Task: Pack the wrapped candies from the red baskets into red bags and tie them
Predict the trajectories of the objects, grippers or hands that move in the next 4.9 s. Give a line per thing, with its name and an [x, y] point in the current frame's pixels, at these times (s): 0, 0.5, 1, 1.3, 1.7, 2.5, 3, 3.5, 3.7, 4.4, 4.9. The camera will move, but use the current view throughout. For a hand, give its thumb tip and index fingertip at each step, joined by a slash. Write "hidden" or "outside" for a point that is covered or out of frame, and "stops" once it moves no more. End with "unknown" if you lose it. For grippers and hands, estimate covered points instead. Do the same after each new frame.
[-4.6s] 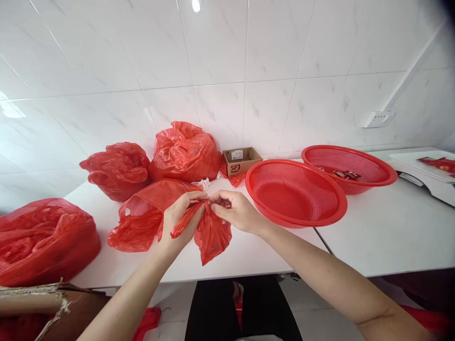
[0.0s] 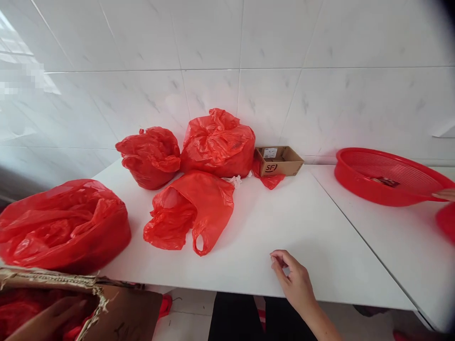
red plastic bag: [169, 225] [169, 225] [170, 222] [181, 213] [158, 267] [349, 225] [313, 241] [302, 264] [316, 277] [363, 310] [357, 291]
red plastic basket: [392, 178] [392, 178] [392, 178] [392, 178] [392, 178] [392, 178] [392, 178] [365, 192] [363, 207] [398, 214] [398, 214]
red dotted and yellow wrapped candies: hidden [368, 197] [368, 197] [368, 197] [368, 197] [368, 197] [368, 197] [368, 197] [368, 197] [340, 214] [336, 255]
right hand: [274, 260]/[272, 262] [330, 238]/[323, 234] [272, 247]/[265, 247] [237, 247]/[228, 226] [215, 221]/[215, 206] [382, 212]/[363, 204] [281, 271]/[277, 265] [382, 216]/[365, 208] [381, 221]/[360, 212] [341, 224]/[333, 217] [343, 265]/[329, 250]

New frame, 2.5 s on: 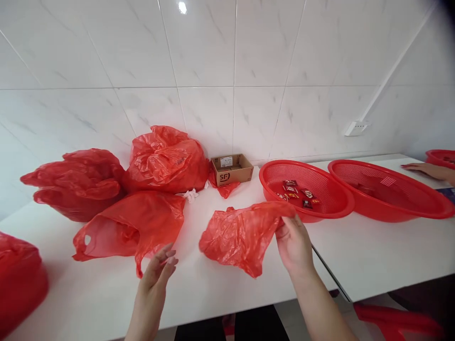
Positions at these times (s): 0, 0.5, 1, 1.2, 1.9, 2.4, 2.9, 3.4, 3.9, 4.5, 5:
red plastic bag: [242, 235] [232, 253] [230, 276] [238, 288] [261, 314] [257, 295] [248, 277] stops
red plastic basket: [306, 190] [306, 190] [309, 188] [307, 202] [307, 211] stops
red dotted and yellow wrapped candies: [286, 196] [286, 196] [286, 196] [286, 196] [281, 213] [245, 263] [249, 265] stops
red wrapped candies: [290, 186] [290, 186] [290, 186] [290, 186] [290, 186] [290, 186] [290, 186] [293, 205] [243, 271] stops
red and dark wrapped candies: [309, 198] [309, 198] [309, 198] [309, 198] [309, 198] [309, 198] [309, 198] [309, 198] [309, 198] [305, 207] [236, 275]
left hand: [174, 257]/[172, 246] [203, 264]/[205, 265] [181, 261]/[173, 245] [182, 267]/[182, 261] [210, 283]/[213, 298] [223, 268]/[210, 238] [220, 270]/[206, 238] [218, 271]/[211, 247] [220, 263]/[207, 235] [216, 266]/[203, 238] [219, 261]/[204, 234]
right hand: [284, 213]/[275, 207] [206, 292]/[210, 284] [294, 213]/[288, 207] [295, 218]/[285, 211] [282, 222]/[278, 216] [250, 273]/[238, 260] [282, 190]/[280, 183] [289, 197]/[291, 196] [248, 230]/[240, 216] [302, 214]/[303, 212] [242, 229]/[237, 221]

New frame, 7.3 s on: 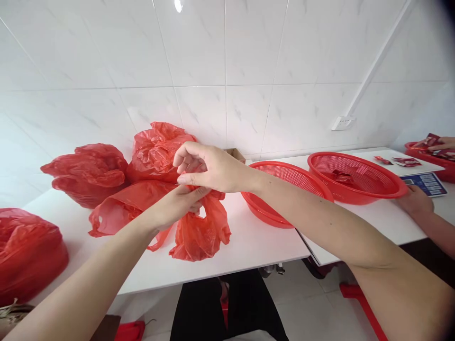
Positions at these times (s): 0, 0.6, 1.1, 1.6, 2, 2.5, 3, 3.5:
red plastic bag: [201, 230] [203, 224] [208, 227] [211, 223] [210, 231] [202, 218] [210, 232] [206, 232]
left hand: [211, 188]/[208, 197] [198, 206]/[208, 206] [191, 213]/[195, 214] [203, 193]/[208, 202] [202, 198]/[205, 211] [203, 205]/[203, 203] [210, 207]/[209, 208] [202, 206]/[204, 203]
right hand: [186, 180]/[185, 172] [204, 186]/[194, 188] [219, 182]/[224, 188] [197, 181]/[201, 188] [204, 189]/[204, 186] [213, 211]/[212, 214] [206, 222]/[209, 223] [207, 211]/[209, 204]

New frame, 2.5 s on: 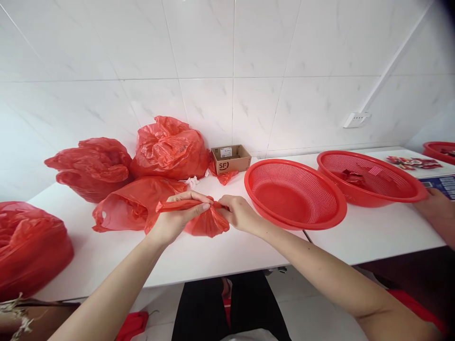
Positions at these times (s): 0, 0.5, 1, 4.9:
red plastic bag: [208, 219] [216, 233] [212, 234] hidden
left hand: [210, 205]/[209, 203] [216, 208]/[214, 208] [207, 206]/[210, 202] [55, 249]/[46, 259]
right hand: [218, 210]/[218, 214] [211, 222]/[214, 223] [213, 211]/[214, 204] [177, 204]/[177, 193]

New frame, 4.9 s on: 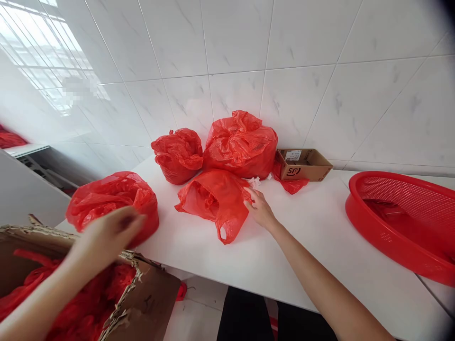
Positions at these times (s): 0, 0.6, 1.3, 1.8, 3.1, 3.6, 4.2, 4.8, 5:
red plastic bag: [201, 200] [217, 211] [289, 242] [311, 256] [333, 274] [301, 266] [343, 307] [327, 299] [310, 266]
red plastic basket: [405, 223] [405, 223] [405, 223] [405, 223] [405, 223] [405, 223] [405, 223] [417, 250] [411, 245]
red and gold candy packets: hidden hidden [413, 213] [413, 213] [413, 213] [413, 213] [413, 213] [413, 213] [400, 228]
left hand: [163, 220]/[155, 226] [211, 216]/[205, 225] [243, 230]/[242, 232] [272, 262]/[267, 245] [287, 240]/[282, 239] [269, 245]/[280, 234] [276, 253]/[280, 233] [280, 249]/[260, 219] [278, 244]/[254, 216]
right hand: [246, 203]/[245, 190] [248, 195]/[245, 188] [355, 242]/[347, 241] [377, 244]/[369, 241] [343, 259]/[327, 241] [376, 276]/[356, 262] [418, 278]/[392, 244] [399, 239]/[382, 204] [398, 247]/[374, 215]

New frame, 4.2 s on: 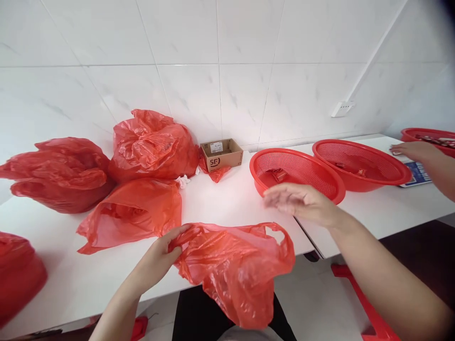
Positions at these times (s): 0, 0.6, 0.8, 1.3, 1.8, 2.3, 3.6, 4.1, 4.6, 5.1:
red plastic bag: [236, 265] [216, 269] [208, 247] [220, 250] [207, 267] [203, 248] [202, 252] [202, 256] [200, 259] [193, 264]
red plastic basket: [297, 177] [285, 199] stops
red and gold candy packets: [279, 175] [279, 175] [277, 188] [254, 191] [219, 244] [206, 262] stops
red and gold wrapped candies: hidden [264, 212] [264, 212] [264, 212] [264, 212] hidden [202, 238] [200, 245] stops
small red wrapped candy: hidden [298, 219] [298, 219] [298, 219] [298, 219] [298, 219] [298, 219] [298, 219] [276, 199] [220, 243]
left hand: [183, 248]/[193, 227] [171, 247]/[167, 223] [173, 242]/[162, 221] [187, 248]/[174, 231] [177, 268]/[179, 231] [185, 268]/[163, 238] [157, 254]/[162, 233] [153, 264]/[156, 240] [152, 264]/[155, 241] [146, 271]/[148, 247]
right hand: [279, 220]/[268, 202] [276, 196]/[268, 175] [281, 201]/[270, 183] [258, 198]/[251, 189] [221, 254]/[210, 231] [243, 221]/[231, 206] [211, 242]/[200, 229] [275, 198]/[271, 187] [272, 210]/[277, 208] [224, 260]/[221, 246]

